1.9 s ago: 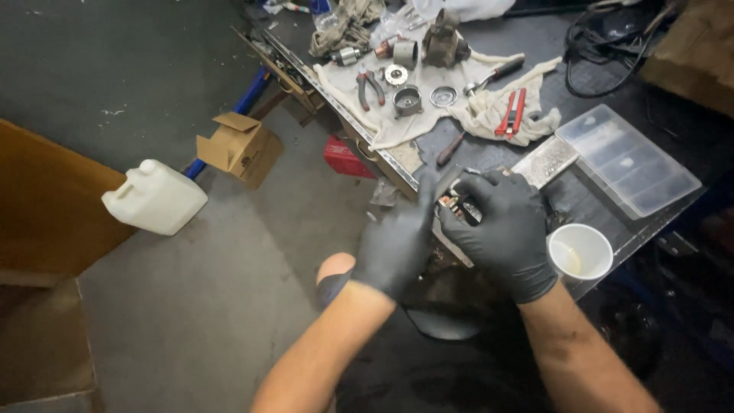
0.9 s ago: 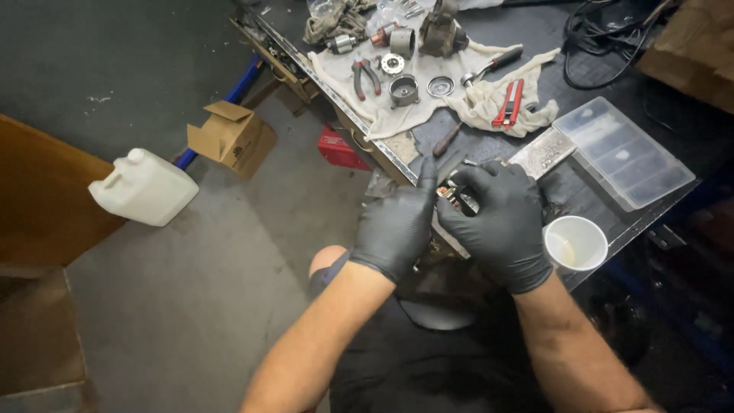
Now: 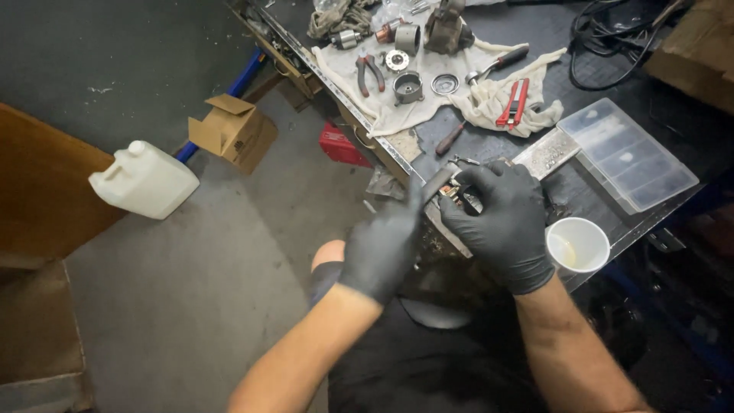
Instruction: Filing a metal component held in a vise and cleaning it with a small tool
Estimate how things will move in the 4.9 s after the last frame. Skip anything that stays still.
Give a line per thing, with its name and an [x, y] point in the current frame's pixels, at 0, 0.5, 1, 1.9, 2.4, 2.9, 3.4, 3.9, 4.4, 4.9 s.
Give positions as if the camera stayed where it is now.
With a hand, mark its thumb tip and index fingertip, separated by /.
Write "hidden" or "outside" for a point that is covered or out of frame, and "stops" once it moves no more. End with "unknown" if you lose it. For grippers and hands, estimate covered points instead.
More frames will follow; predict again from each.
flat metal file with blue-grey handle: [396, 225] [401, 223] [402, 220] [391, 234] [360, 261] [408, 228] [414, 234] [400, 225] [394, 224] [376, 242]
left hand: [405, 224]/[414, 176] [411, 223]/[420, 184] [419, 216]/[426, 189] [408, 233]/[410, 197] [377, 260]/[373, 210] [428, 228]/[430, 187] [441, 240]/[446, 188] [423, 234]/[423, 181] [417, 222]/[434, 180] [395, 245]/[407, 203]

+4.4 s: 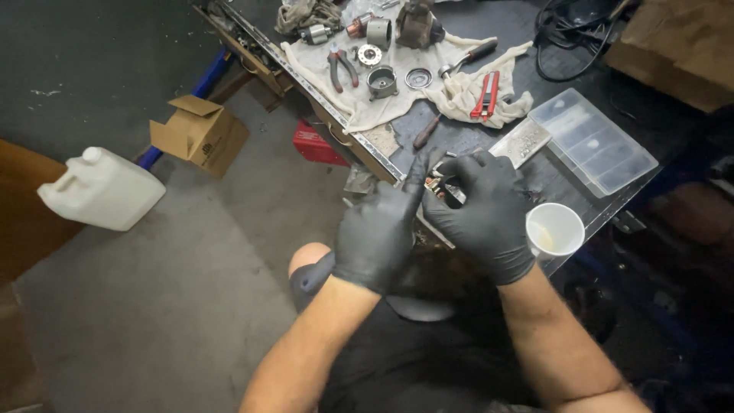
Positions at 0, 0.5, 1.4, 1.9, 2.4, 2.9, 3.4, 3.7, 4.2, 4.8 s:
flat metal file with blue-grey handle: [378, 216] [361, 235] [370, 223] [375, 216] [380, 208] [361, 223] [361, 160] [359, 142] [371, 142] [374, 129]
left hand: [403, 213]/[418, 169] [380, 237]/[391, 193] [411, 179]/[397, 205] [407, 168]/[397, 196] [414, 169]/[406, 190] [393, 196]/[386, 195] [405, 158]/[391, 165] [401, 152]/[386, 161] [401, 142]/[398, 167] [428, 163]/[430, 123]
right hand: [426, 193]/[442, 172] [423, 191]/[443, 175] [423, 192]/[443, 174] [422, 193]/[444, 177] [424, 193]/[445, 177] [422, 193]/[443, 174] [429, 204]/[441, 173] [430, 201]/[441, 173] [442, 183]/[438, 171] [451, 177]/[440, 167]

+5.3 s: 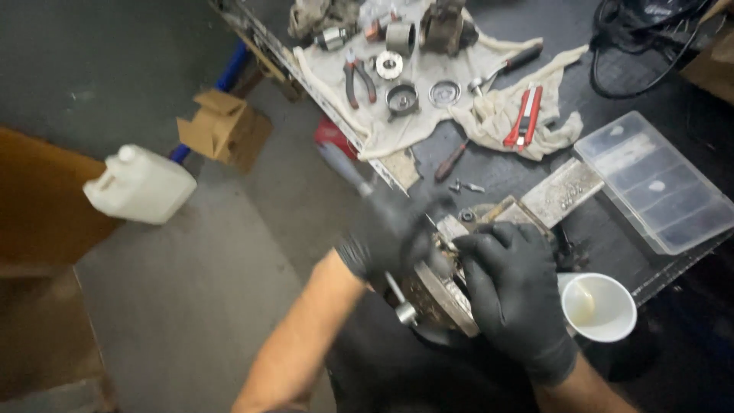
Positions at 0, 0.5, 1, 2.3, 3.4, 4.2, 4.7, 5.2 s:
flat metal file with blue-grey handle: [388, 210] [395, 215] [379, 189] [387, 208] [387, 189] [390, 211] [375, 209] [392, 219]
left hand: [419, 220]/[440, 186] [426, 229]/[449, 195] [417, 221]/[442, 183] [417, 222]/[429, 208] [426, 219]/[433, 187] [433, 218]/[418, 207] [417, 220]/[401, 225] [413, 216]/[414, 202]
right hand: [466, 256]/[454, 242] [466, 255]/[454, 243] [454, 263]/[452, 244] [466, 253]/[453, 242] [464, 248]/[455, 243] [461, 252]/[456, 243] [456, 246]/[454, 245] [445, 232]/[454, 239]

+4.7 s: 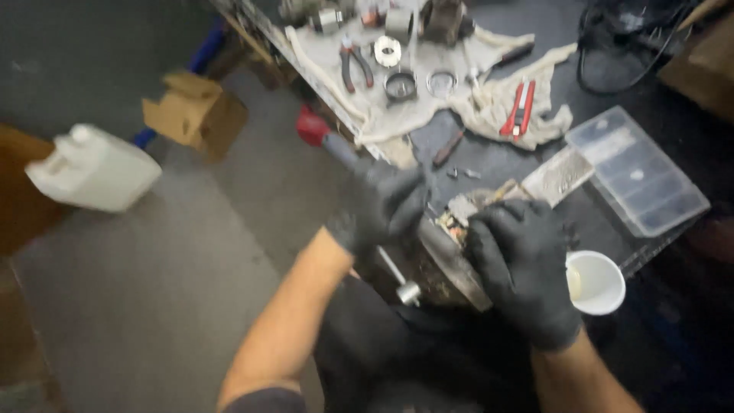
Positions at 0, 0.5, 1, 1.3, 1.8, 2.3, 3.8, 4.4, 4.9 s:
flat metal file with blue-grey handle: [388, 193] [402, 205] [396, 184] [408, 205] [396, 176] [411, 209] [400, 184] [404, 188] [408, 201]
left hand: [431, 204]/[412, 210] [423, 202]/[425, 188] [429, 195]/[430, 160] [434, 198]/[432, 178] [431, 158]/[420, 163] [423, 180]/[410, 177] [447, 218]/[454, 190] [435, 187]/[434, 170] [432, 204]/[433, 186]
right hand: [474, 228]/[469, 228] [458, 217]/[463, 225] [466, 212]/[472, 238] [467, 210]/[472, 238] [466, 211]/[471, 235] [471, 209]/[476, 231] [467, 208]/[474, 239] stops

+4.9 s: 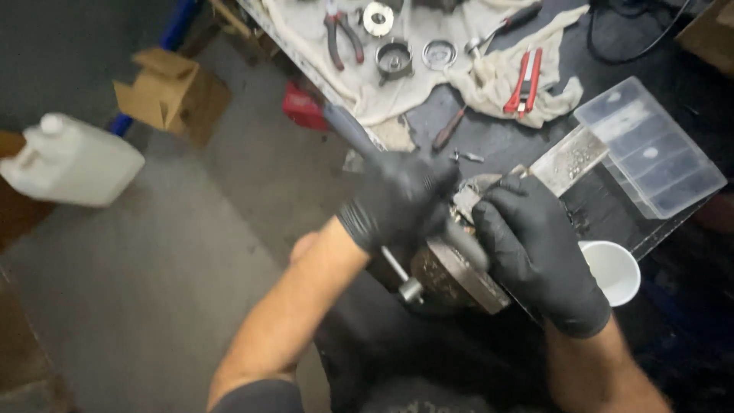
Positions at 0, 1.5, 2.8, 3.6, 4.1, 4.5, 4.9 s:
flat metal file with blue-grey handle: [406, 188] [385, 251] [364, 233] [389, 182] [384, 178] [390, 184] [385, 185]
left hand: [432, 190]/[433, 170] [436, 250]/[429, 202] [396, 236]/[390, 231] [441, 228]/[422, 208] [435, 226]/[412, 204] [439, 231]/[423, 211] [436, 228]/[416, 208]
right hand: [471, 196]/[479, 226] [444, 227]/[452, 223] [485, 245]/[475, 197] [479, 256]/[458, 228] [478, 255]/[467, 222] [481, 254]/[459, 208] [475, 253]/[453, 206]

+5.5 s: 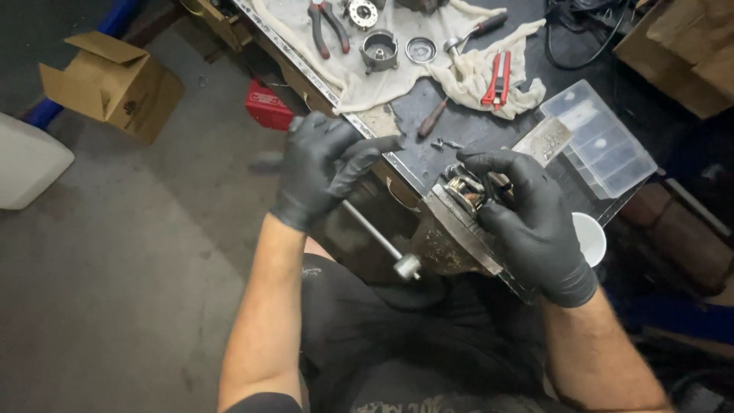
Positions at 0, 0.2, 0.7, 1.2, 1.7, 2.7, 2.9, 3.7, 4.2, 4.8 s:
flat metal file with blue-grey handle: [329, 155] [338, 194] [364, 218] [370, 193] [401, 150] [400, 133] [394, 146] [410, 143] [412, 156] [407, 157]
left hand: [375, 153]/[350, 158] [365, 184]/[359, 183] [393, 203]/[383, 217] [421, 178]/[400, 194] [441, 171]/[427, 170] [451, 166]/[423, 166] [424, 159]/[414, 161] [434, 161]/[434, 156] [441, 178]/[434, 170] [443, 179]/[455, 121]
right hand: [489, 214]/[468, 167] [446, 197]/[453, 186] [483, 191]/[478, 184] [495, 184]/[490, 174] [503, 177]/[498, 200] [503, 175]/[498, 199] [502, 175]/[493, 194] [484, 179]/[489, 200] [488, 178]/[496, 201] [491, 174]/[497, 201]

